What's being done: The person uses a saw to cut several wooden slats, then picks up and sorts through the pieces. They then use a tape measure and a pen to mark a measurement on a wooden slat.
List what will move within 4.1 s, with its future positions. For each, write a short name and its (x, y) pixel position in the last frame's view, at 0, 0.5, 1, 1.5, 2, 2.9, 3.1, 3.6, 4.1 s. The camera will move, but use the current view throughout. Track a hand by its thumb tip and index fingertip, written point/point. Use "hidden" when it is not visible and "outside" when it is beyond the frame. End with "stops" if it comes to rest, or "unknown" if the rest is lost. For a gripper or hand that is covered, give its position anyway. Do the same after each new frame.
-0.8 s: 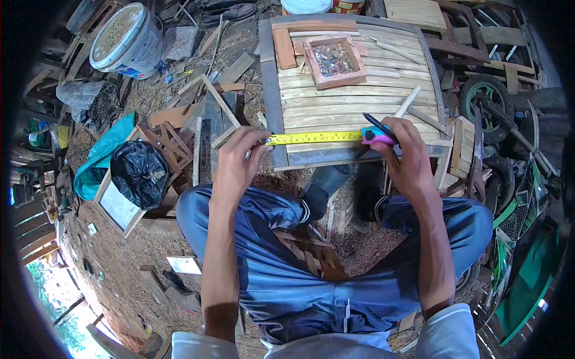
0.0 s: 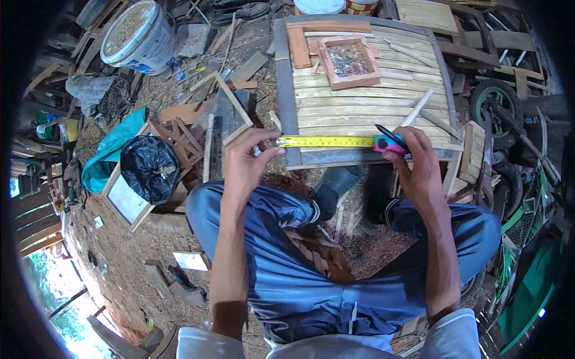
black pen: (392, 136) (390, 138) (387, 142) (395, 144) (403, 117) (403, 112) (421, 116) (432, 92) (387, 127)
left hand: (280, 152)/(277, 134) (286, 150)/(282, 130) (349, 144)/(353, 135) stops
right hand: (389, 155)/(398, 131) (388, 158)/(398, 131) (390, 159)/(398, 133) (400, 161)/(404, 135) (409, 131)/(409, 122) (396, 117)/(399, 103) (404, 105)/(403, 116) (425, 103)/(426, 83) (396, 156)/(398, 125)

